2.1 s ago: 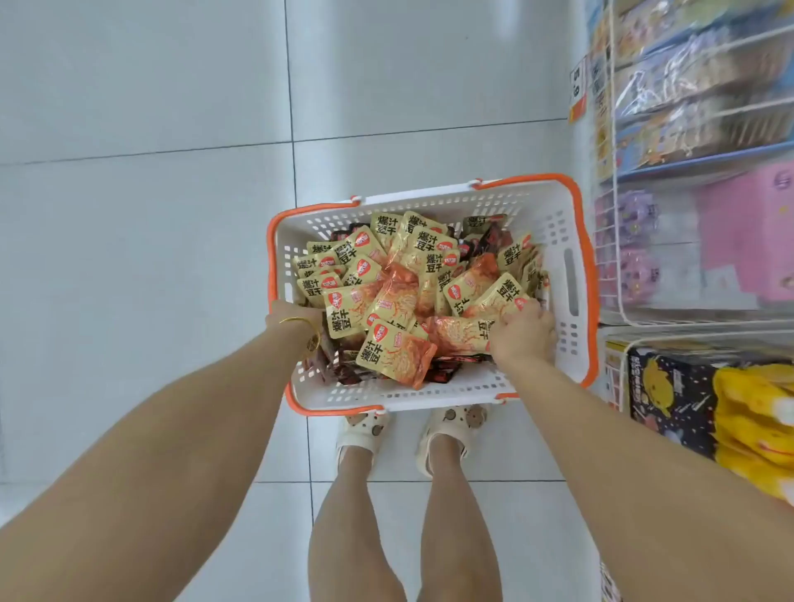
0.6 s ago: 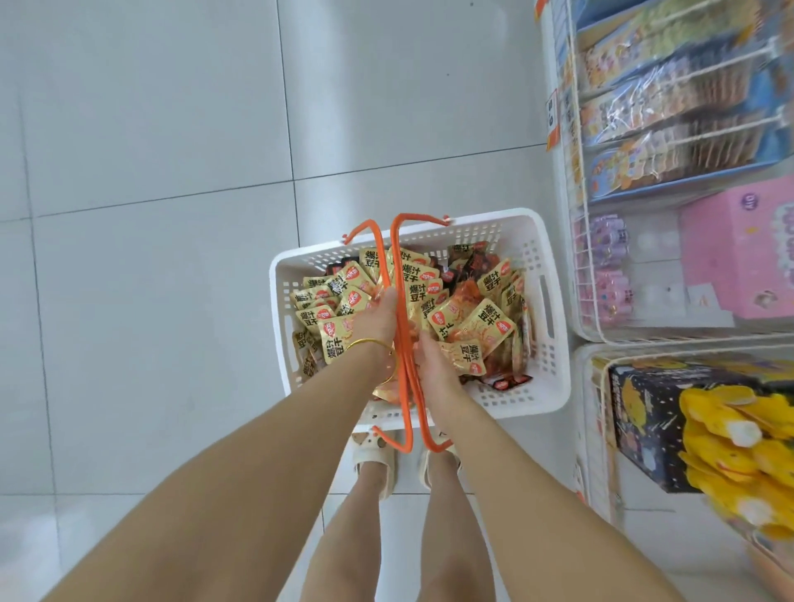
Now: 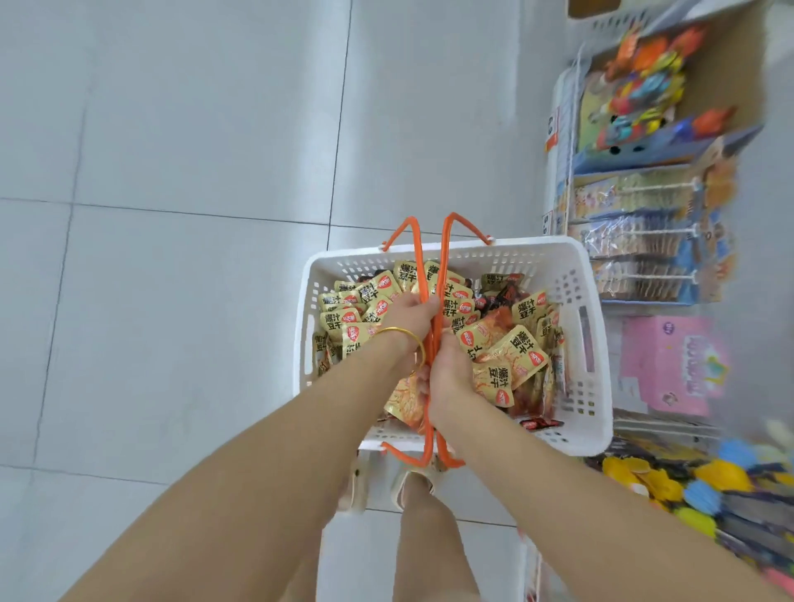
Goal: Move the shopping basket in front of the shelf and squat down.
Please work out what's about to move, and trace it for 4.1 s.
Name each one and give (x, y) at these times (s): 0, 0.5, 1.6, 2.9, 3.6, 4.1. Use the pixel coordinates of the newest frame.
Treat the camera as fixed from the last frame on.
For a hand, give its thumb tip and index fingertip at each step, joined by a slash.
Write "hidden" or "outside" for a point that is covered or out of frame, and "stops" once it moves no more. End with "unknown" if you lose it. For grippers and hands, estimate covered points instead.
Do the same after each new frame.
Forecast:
white shopping basket with orange handles: (449, 348) (375, 145) outside outside outside outside
left hand: (433, 297)/(439, 306) outside outside outside outside outside
right hand: (444, 325)/(424, 352) outside outside outside outside outside

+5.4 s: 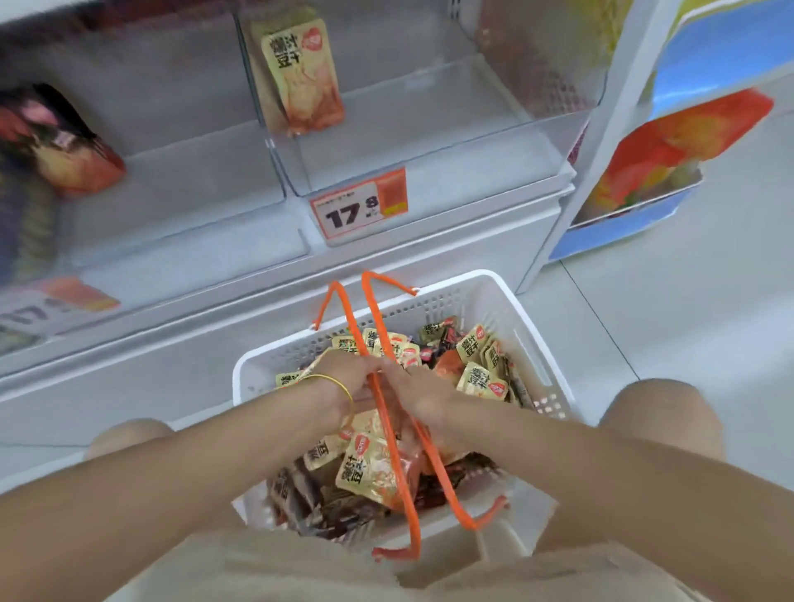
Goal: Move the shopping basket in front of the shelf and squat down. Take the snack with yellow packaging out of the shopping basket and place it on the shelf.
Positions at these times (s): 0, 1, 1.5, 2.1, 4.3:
white shopping basket with orange handles: (407, 416) (419, 397) (414, 379) stops
yellow snack packet: hidden (363, 416) (363, 416) (355, 420) (315, 89)
left hand: (382, 367)/(387, 372) (259, 370)/(248, 359) (274, 350)/(285, 338) (319, 392)/(327, 391) (317, 196)/(308, 183)
right hand: (381, 357)/(384, 403) (416, 378)/(398, 351) (385, 382)/(369, 366) (366, 399)/(348, 389) (308, 96)/(320, 79)

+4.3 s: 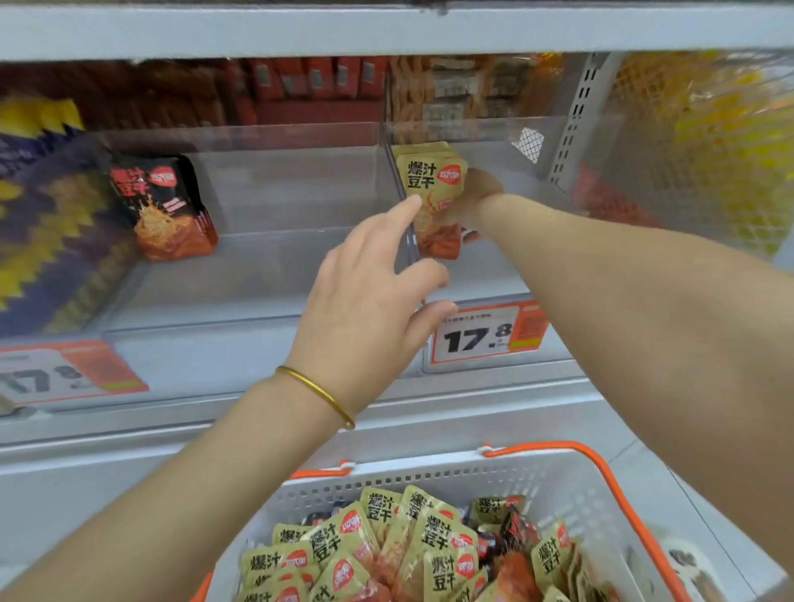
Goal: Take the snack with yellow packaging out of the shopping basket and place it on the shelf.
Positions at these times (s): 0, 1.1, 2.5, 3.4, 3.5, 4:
yellow snack packet: (449, 573) (449, 573) (449, 573) (421, 590) (411, 586) (443, 545)
clear plastic shelf bin: (533, 248) (533, 248) (617, 272) (599, 275) stops
clear plastic shelf bin: (230, 267) (230, 267) (199, 297) (217, 304) stops
left hand: (449, 305)/(430, 288) (346, 332)/(344, 312) (278, 400)/(337, 378) (387, 532)/(402, 513) (388, 541)/(396, 515) (401, 487)/(409, 498)
right hand: (425, 210)/(438, 199) (442, 243)/(458, 271) (458, 364)/(437, 361) (439, 558)/(433, 548) (432, 557)/(427, 558) (441, 563)/(435, 523)

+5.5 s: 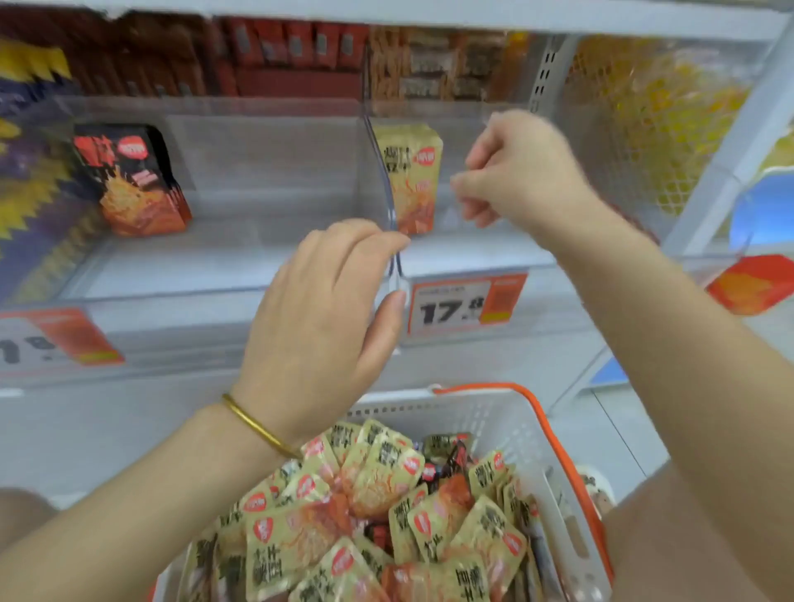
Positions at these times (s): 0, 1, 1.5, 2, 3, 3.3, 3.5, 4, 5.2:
yellow snack packet: (486, 546) (441, 491) (490, 219) (417, 200) (420, 208) (420, 208) (420, 208) (420, 208) hidden
yellow snack packet: (438, 519) (438, 519) (438, 519) (438, 519) (438, 519) (454, 546) (404, 498) (436, 430) (421, 203)
left hand: (393, 285)/(392, 238) (439, 495)/(432, 480) (408, 236)/(394, 231) (418, 246)/(388, 175) (381, 454)/(389, 451) (377, 463)/(385, 452) (394, 466)/(392, 447) (407, 383)/(385, 335) (412, 232)/(393, 178)
right hand: (455, 183)/(473, 183) (439, 479)/(440, 456) (499, 242)/(501, 243) (404, 219)/(427, 217) (444, 499)/(431, 486) (451, 514)/(442, 504) (436, 472)/(437, 463) (435, 457)/(441, 433) (418, 216)/(445, 219)

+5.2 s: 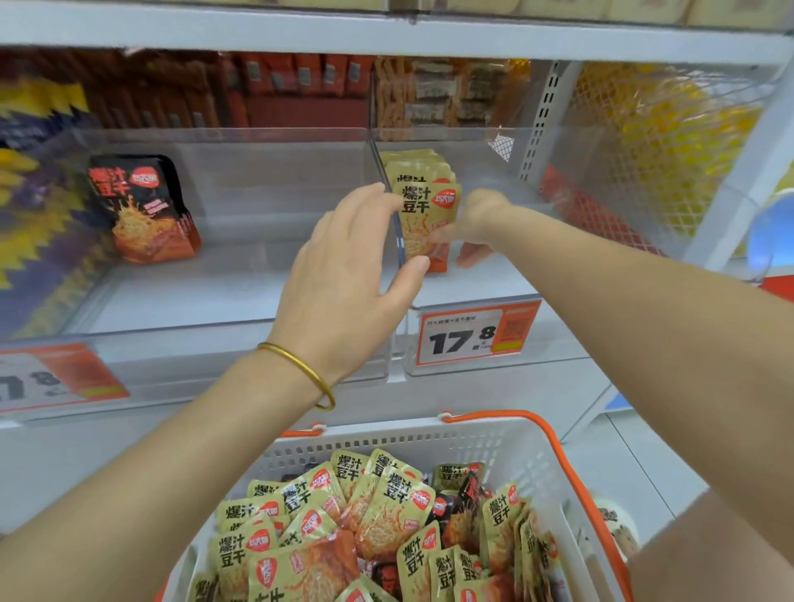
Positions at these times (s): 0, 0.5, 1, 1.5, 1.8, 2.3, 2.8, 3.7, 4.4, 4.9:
yellow snack packet: (418, 561) (418, 561) (406, 524) (442, 448) (502, 200) (429, 223) (428, 228) (428, 228) (428, 228) hidden
yellow snack packet: outside outside outside outside outside hidden hidden (447, 578) (504, 386) (459, 293)
left hand: (420, 257)/(401, 202) (383, 483)/(391, 477) (404, 533)/(394, 507) (401, 397)/(408, 408) (418, 242)/(400, 201) (416, 251)/(406, 201) (410, 260)/(402, 209) (419, 581)/(414, 538) (378, 303)/(375, 320) (427, 264)/(399, 176)
right hand: (425, 236)/(453, 238) (439, 516)/(432, 500) (412, 505)/(411, 501) (453, 463)/(449, 444) (490, 233)/(487, 214) (423, 243)/(447, 241) (451, 218)/(480, 201) (437, 554)/(442, 534) (525, 350)/(508, 342) unknown

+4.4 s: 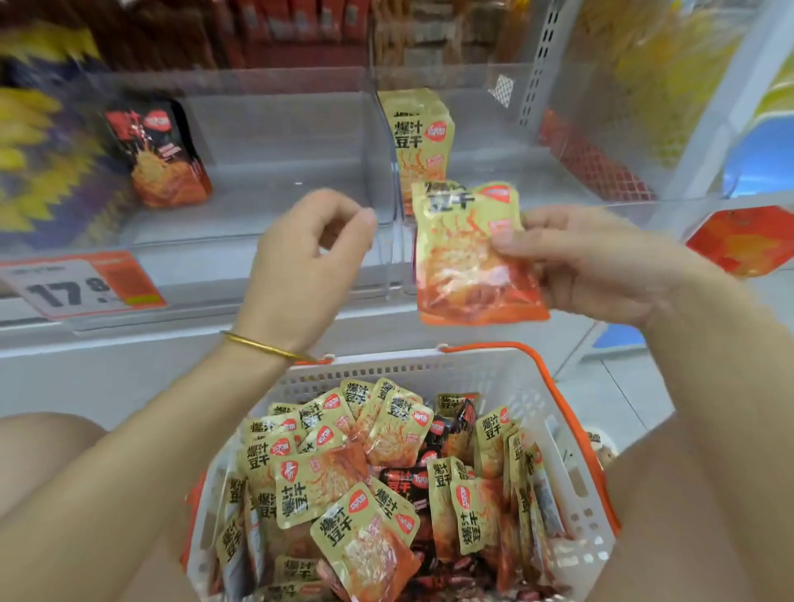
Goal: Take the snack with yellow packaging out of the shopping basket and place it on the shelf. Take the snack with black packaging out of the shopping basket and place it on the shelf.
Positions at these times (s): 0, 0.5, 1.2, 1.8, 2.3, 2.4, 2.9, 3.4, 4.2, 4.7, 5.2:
yellow snack packet: (474, 253) (444, 200) (424, 163) (424, 163) (424, 163) (424, 163) (424, 163) hidden hidden hidden hidden
yellow snack packet: (475, 514) (475, 514) (475, 514) (470, 508) (426, 426) (421, 414) (506, 126) (430, 173) (426, 163) stops
black snack packet: (447, 434) (447, 434) (447, 434) (447, 434) (447, 434) (447, 434) (447, 434) (447, 434) (447, 434) (447, 434) (412, 428)
left hand: (374, 202)/(372, 221) (418, 182)/(392, 100) (409, 190)/(397, 122) (402, 404)/(411, 395) (412, 416)/(408, 390) (412, 402)/(403, 389) (400, 148)/(391, 119) (411, 172)/(393, 104) (402, 207)/(404, 158) (393, 388)/(404, 389) (386, 390)/(394, 385)

